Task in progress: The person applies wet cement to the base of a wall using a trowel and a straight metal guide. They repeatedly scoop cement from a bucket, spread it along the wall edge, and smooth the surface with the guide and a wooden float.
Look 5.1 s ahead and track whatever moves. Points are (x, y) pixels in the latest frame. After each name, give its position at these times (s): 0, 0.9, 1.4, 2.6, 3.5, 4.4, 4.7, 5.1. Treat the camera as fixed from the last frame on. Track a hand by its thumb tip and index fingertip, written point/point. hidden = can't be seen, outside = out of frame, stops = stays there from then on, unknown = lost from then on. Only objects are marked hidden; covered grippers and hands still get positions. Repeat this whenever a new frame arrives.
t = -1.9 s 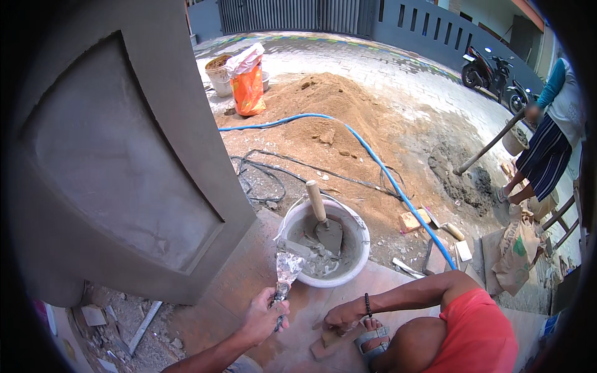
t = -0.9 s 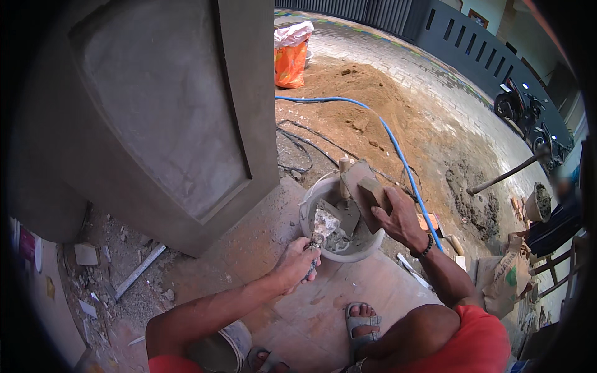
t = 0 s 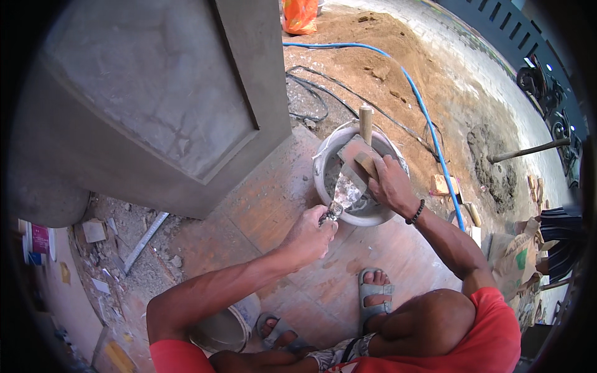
metal putty knife: (341, 200) (344, 197) (363, 218) (372, 173) (372, 184) (368, 176) (367, 173) (357, 158)
wooden plastering float: (362, 162) (372, 165) (397, 156) (382, 155) (393, 151) (402, 150) (383, 163) (413, 163)
left hand: (335, 224)/(337, 220) (338, 223)/(336, 219) (339, 240)/(335, 221) (364, 207)/(356, 194) (366, 213)/(355, 208) (364, 210)/(351, 203) (369, 201)/(357, 194) (352, 193)/(337, 180)
right hand: (374, 180)/(376, 159) (385, 182)/(385, 160) (411, 162)/(399, 154) (395, 167)/(377, 153) (405, 162)/(390, 147) (413, 162)/(398, 149) (398, 173)/(381, 157) (423, 176)/(416, 164)

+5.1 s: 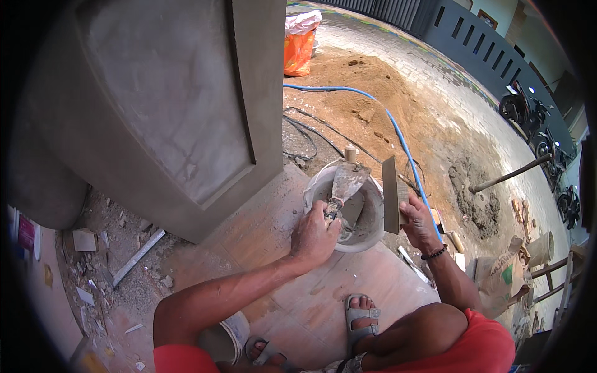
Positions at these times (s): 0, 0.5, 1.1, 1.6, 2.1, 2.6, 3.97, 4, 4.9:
metal putty knife: (341, 191) (327, 217) (295, 222) (157, 284) (146, 288) (146, 294) (161, 288) stops
wooden plastering float: (392, 194) (350, 194) (346, 207) (357, 221) (356, 206) (350, 210) (198, 346) (194, 331) (290, 250)
left hand: (336, 221)/(323, 211) (321, 240)/(311, 225) (282, 255)/(272, 240) (157, 318)/(149, 306) (157, 315)/(145, 305) (154, 309)/(147, 305) (146, 321)/(149, 319) (145, 324)/(148, 322) (153, 329)/(151, 325)
right hand: (401, 205)/(395, 195) (362, 215)/(362, 189) (357, 211)/(351, 202) (364, 207)/(358, 201) (369, 199)/(363, 191) (370, 196)/(359, 201) (227, 346)/(215, 342) (217, 353)/(213, 350) (298, 242)/(294, 232)

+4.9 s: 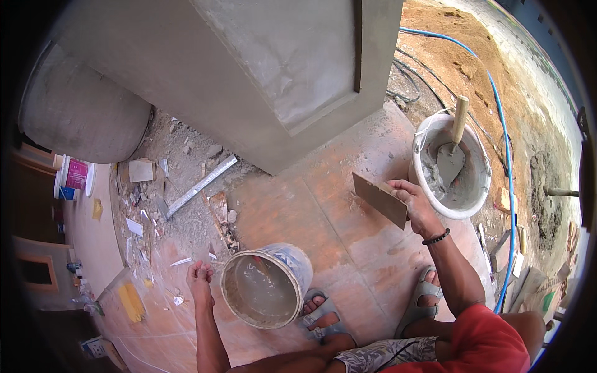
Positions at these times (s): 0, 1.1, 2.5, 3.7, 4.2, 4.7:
wooden plastering float: (381, 200) (315, 150) (292, 147) (343, 139) (319, 150) (331, 142)
left hand: (203, 265)/(201, 260) (199, 281)/(197, 278) (200, 282)/(197, 280) (205, 274)/(204, 269) stops
right hand: (392, 192)/(388, 180) (318, 159)/(330, 141) (290, 160)/(310, 139) (358, 139)/(351, 117) (332, 153)/(325, 132) (346, 145)/(339, 126)

